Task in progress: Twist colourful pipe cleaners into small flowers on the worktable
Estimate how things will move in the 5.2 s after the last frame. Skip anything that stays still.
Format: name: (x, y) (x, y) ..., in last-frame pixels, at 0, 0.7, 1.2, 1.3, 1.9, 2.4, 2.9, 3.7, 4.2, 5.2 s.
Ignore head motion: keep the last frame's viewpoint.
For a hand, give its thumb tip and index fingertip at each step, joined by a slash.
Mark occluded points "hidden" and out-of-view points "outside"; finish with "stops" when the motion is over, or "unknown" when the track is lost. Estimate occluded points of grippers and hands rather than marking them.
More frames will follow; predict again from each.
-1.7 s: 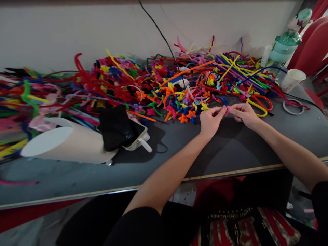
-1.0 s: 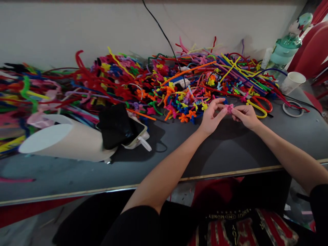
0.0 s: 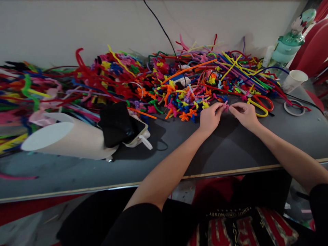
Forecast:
pink pipe cleaner flower: (227, 107) (226, 108) (229, 104) (229, 102) (228, 110) (228, 112) (228, 109) (224, 98) (221, 96) (229, 104)
left hand: (226, 106)/(226, 106) (226, 103)/(227, 107) (210, 95)/(216, 100) (213, 96)/(218, 101) (230, 106)/(229, 111) (230, 106)/(229, 113) (229, 105)/(229, 109) (205, 95)/(223, 95) (203, 93)/(225, 91) (231, 112)/(234, 101)
right hand: (229, 108)/(227, 110) (230, 107)/(226, 107) (231, 105)/(228, 104) (231, 105)/(229, 104) (230, 109)/(226, 105) (226, 111)/(227, 111) (229, 106)/(228, 107) (233, 103)/(230, 104) stops

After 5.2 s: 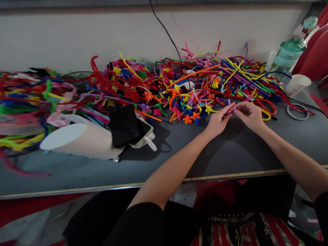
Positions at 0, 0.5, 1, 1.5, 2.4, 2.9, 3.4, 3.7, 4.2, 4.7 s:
pink pipe cleaner flower: (232, 109) (227, 114) (219, 108) (218, 107) (224, 111) (225, 113) (228, 118) hidden hidden hidden
dark purple pipe cleaner: (272, 72) (272, 72) (272, 72) (272, 72) (272, 72) (260, 75) (258, 82) (256, 86) (263, 121) (277, 126)
yellow pipe cleaner: (235, 72) (235, 72) (235, 72) (235, 72) (248, 57) (248, 74) hidden hidden hidden hidden
left hand: (233, 116)/(236, 105) (229, 117)/(228, 107) (222, 112)/(223, 101) (219, 116)/(221, 104) (225, 116)/(230, 112) (226, 117)/(231, 114) (228, 117)/(228, 112) (231, 120)/(234, 111) (228, 116)/(231, 113) (233, 122)/(234, 114)
right hand: (234, 112)/(233, 109) (237, 110)/(233, 108) (241, 109)/(236, 107) (259, 88)/(255, 86) (239, 63)/(240, 57) (258, 77)/(269, 75) unknown

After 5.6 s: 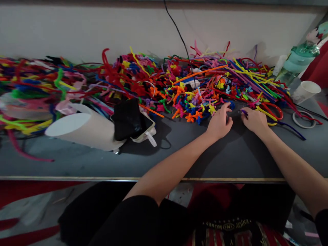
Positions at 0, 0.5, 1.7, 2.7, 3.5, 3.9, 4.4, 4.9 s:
left hand: (230, 119)/(232, 106) (231, 120)/(235, 113) (229, 119)/(237, 104) (235, 113)/(236, 115) (232, 112)/(237, 113) (231, 112)/(235, 113) (233, 112)/(236, 116) (233, 112)/(237, 111)
right hand: (243, 114)/(241, 109) (240, 114)/(239, 111) (248, 108)/(244, 104) (242, 111)/(238, 107) (241, 112)/(237, 110) (243, 109)/(240, 106) stops

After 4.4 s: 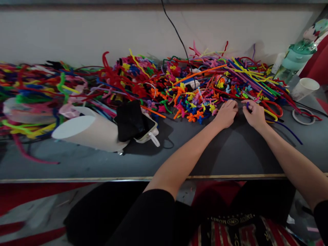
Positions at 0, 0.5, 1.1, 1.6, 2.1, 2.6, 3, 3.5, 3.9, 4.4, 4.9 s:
dark purple pipe cleaner: (273, 122) (273, 122) (274, 121) (273, 121) (267, 120) (262, 125) (263, 128) (265, 128) (237, 113) (237, 118) (237, 122)
left hand: (233, 111)/(236, 114) (233, 111)/(237, 109) (233, 104)/(231, 93) (234, 113)/(234, 108) (230, 109)/(232, 111) (234, 113)/(235, 111) (234, 113)/(234, 111) (234, 115)/(234, 110) (231, 113)/(237, 108) (231, 116)/(241, 112) (232, 119)/(235, 119)
right hand: (244, 107)/(241, 103) (243, 108)/(240, 103) (242, 108)/(241, 100) (239, 112)/(236, 110) (242, 107)/(240, 105) (236, 112)/(232, 113) (235, 112)/(232, 113) (234, 113)/(233, 116) (237, 116)/(237, 120) (238, 120)/(239, 125) (236, 122)/(236, 128)

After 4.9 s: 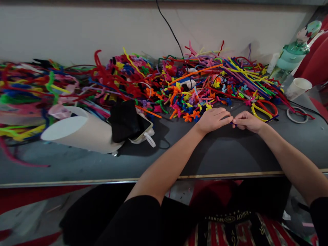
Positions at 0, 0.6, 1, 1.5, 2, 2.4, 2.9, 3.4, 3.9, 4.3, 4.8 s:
dark purple pipe cleaner: (233, 121) (233, 121) (232, 122) (231, 117) (232, 120) (230, 117) (232, 116) (230, 116) (237, 115) (234, 113) (234, 115)
left hand: (228, 119)/(231, 119) (227, 117)/(230, 118) (227, 118)/(229, 119) (230, 112)/(227, 124) (231, 119)/(229, 118) (228, 114)/(225, 122) (228, 116)/(229, 116) (229, 116)/(225, 122) (229, 110)/(227, 116) (230, 108)/(228, 113) (232, 110)/(229, 110)
right hand: (232, 121)/(233, 127) (235, 119)/(231, 125) (232, 124)/(231, 128) (233, 119)/(234, 124) (229, 119)/(230, 123) (231, 118)/(229, 122) (231, 116)/(230, 120) (229, 116)/(229, 121) (233, 112)/(232, 118) (230, 113)/(231, 119) (230, 116)/(230, 122)

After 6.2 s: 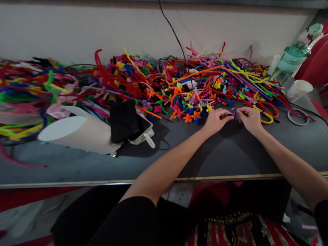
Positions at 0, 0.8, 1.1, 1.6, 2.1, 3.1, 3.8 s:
dark purple pipe cleaner: (235, 114) (234, 112) (234, 120) (231, 120) (231, 120) (229, 116) (231, 113)
left hand: (234, 117)/(233, 117) (230, 110)/(231, 107) (227, 118)/(233, 117) (227, 115)/(227, 122) (231, 120)/(229, 119) (232, 113)/(228, 116) (229, 109)/(230, 114)
right hand: (235, 110)/(234, 113) (234, 114)/(234, 116) (233, 122)/(235, 123) (232, 120)/(229, 121) (231, 120)/(231, 122) (231, 116)/(231, 119) (232, 113)/(232, 116)

